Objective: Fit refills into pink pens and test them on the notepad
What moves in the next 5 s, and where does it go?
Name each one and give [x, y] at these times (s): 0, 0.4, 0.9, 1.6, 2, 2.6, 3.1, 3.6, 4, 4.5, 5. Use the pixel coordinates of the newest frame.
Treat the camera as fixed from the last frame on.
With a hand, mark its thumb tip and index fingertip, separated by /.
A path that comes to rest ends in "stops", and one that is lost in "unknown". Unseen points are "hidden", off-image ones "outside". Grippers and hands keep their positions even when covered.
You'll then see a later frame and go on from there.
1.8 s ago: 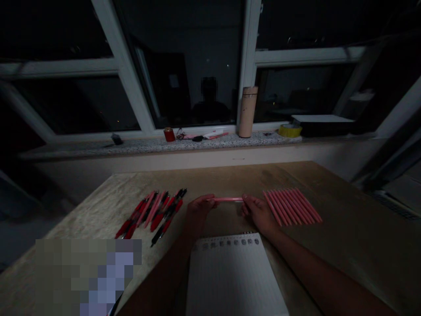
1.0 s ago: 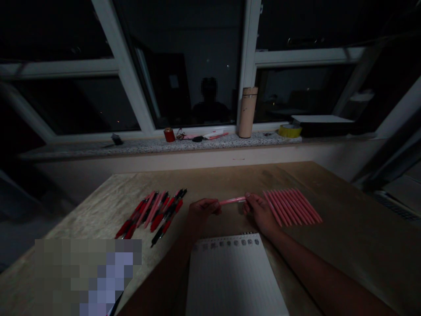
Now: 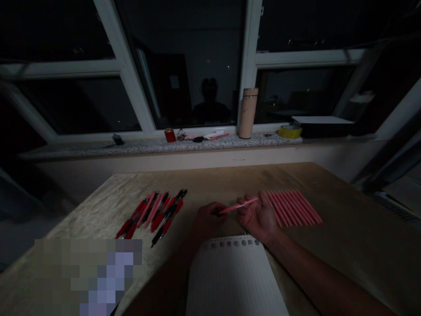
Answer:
pink pen: [238, 205] [239, 207] [239, 207] [239, 207] [240, 207] [240, 208] [240, 207] [222, 233] [222, 242] stops
left hand: [226, 217]/[227, 212] [226, 215]/[226, 211] [225, 215]/[226, 210] [226, 215]/[227, 212] [226, 215]/[227, 212] [226, 216]/[226, 213] [221, 223]/[221, 218] [199, 246]/[203, 242] stops
right hand: [258, 192]/[251, 201] [261, 191]/[254, 203] [262, 190]/[253, 203] [260, 191]/[255, 203] [262, 191]/[254, 203] [262, 191]/[253, 203] [244, 197]/[237, 209] [205, 236]/[211, 242] [204, 245]/[216, 249] stops

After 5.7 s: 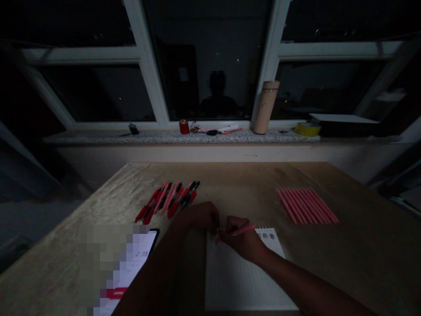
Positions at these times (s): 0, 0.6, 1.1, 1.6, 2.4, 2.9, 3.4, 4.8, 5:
pink pen: [237, 233] [238, 232] [239, 231] [238, 232] [240, 228] [249, 210] [248, 214] [249, 221] [252, 220]
left hand: [214, 234]/[218, 230] [214, 234]/[217, 229] [214, 234]/[217, 230] [214, 234]/[217, 230] [214, 235]/[217, 230] [237, 228]/[239, 231] [233, 231]/[234, 229] [237, 204]/[235, 199] [241, 204]/[239, 198]
right hand: [220, 233]/[231, 238] [222, 233]/[233, 238] [223, 231]/[234, 236] [222, 233]/[232, 238] [222, 229]/[233, 233] [237, 204]/[240, 215] [261, 189]/[253, 209] [246, 215]/[246, 215] [248, 214]/[249, 213]

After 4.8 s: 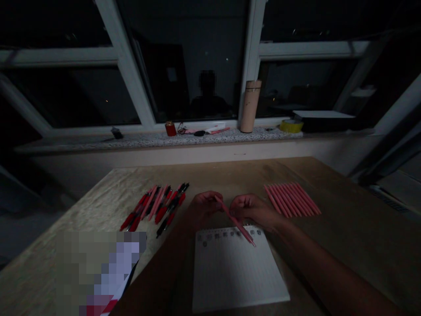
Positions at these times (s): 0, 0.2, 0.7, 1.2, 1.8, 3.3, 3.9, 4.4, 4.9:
pink pen: [235, 221] [238, 219] [273, 197] [274, 201] stops
left hand: [222, 205]/[222, 200] [227, 204]/[226, 198] [229, 207]/[227, 199] [229, 207]/[227, 201] [229, 208]/[228, 202] [232, 209]/[230, 204] [265, 201]/[267, 195] [271, 202]/[271, 196] [271, 201]/[271, 197]
right hand: [232, 215]/[232, 215] [234, 214]/[235, 212] [270, 191]/[271, 192] [272, 193]/[277, 197] [273, 193]/[278, 198] [273, 189]/[278, 193] [291, 185]/[295, 188] stops

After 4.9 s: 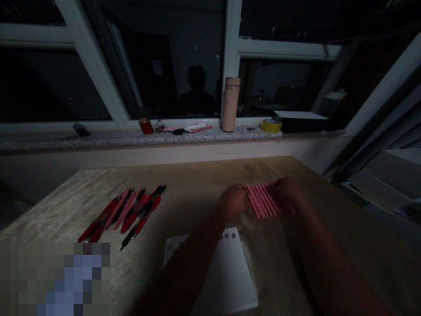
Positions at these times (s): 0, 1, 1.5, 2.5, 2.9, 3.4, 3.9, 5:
pink pen: [116, 208] [116, 208] [116, 208] [116, 208] [138, 205] [165, 201] [194, 198] [208, 199]
right hand: [270, 187]/[274, 191] [267, 187]/[269, 188] [242, 188]/[243, 189] [215, 208]/[219, 211] [215, 208]/[218, 211] [214, 207]/[218, 210] [204, 211]/[205, 204] [226, 188]/[217, 193]

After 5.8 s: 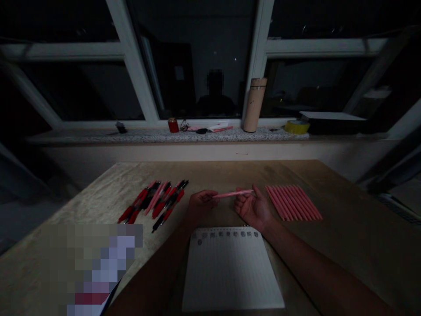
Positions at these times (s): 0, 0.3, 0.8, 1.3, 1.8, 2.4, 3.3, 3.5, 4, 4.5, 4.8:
pink pen: [233, 194] [232, 194] [234, 194] [234, 195] [234, 195] [226, 199] stops
left hand: [220, 201]/[217, 196] [219, 201]/[217, 196] [220, 201]/[218, 197] [220, 202]/[217, 196] [220, 202]/[218, 197] [215, 202]/[215, 200] [215, 196]/[210, 207] stops
right hand: [251, 186]/[241, 190] [249, 186]/[242, 191] [251, 186]/[243, 191] [253, 186]/[244, 190] [253, 186]/[243, 191] [235, 200]/[232, 200] [232, 204]/[226, 202] [232, 204]/[226, 201] [230, 205]/[229, 199] [230, 206]/[229, 200] [231, 205]/[229, 203]

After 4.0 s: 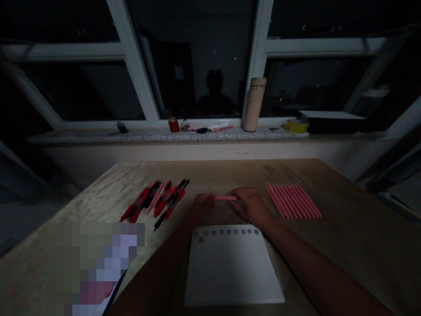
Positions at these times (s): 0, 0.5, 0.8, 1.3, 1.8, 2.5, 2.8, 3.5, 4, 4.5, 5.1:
pink pen: [224, 198] [224, 199] [224, 200] [224, 199] [224, 199] [224, 198] [223, 198] [220, 197] [222, 189] [219, 181] [211, 180]
left hand: [216, 193]/[209, 207] [216, 193]/[209, 207] [216, 194]/[210, 208] [216, 193]/[209, 207] [216, 193]/[209, 207] [216, 192]/[209, 207] [215, 192]/[209, 207] [212, 191]/[207, 206] [223, 191]/[220, 195] [223, 186]/[222, 185] [214, 183]/[212, 185]

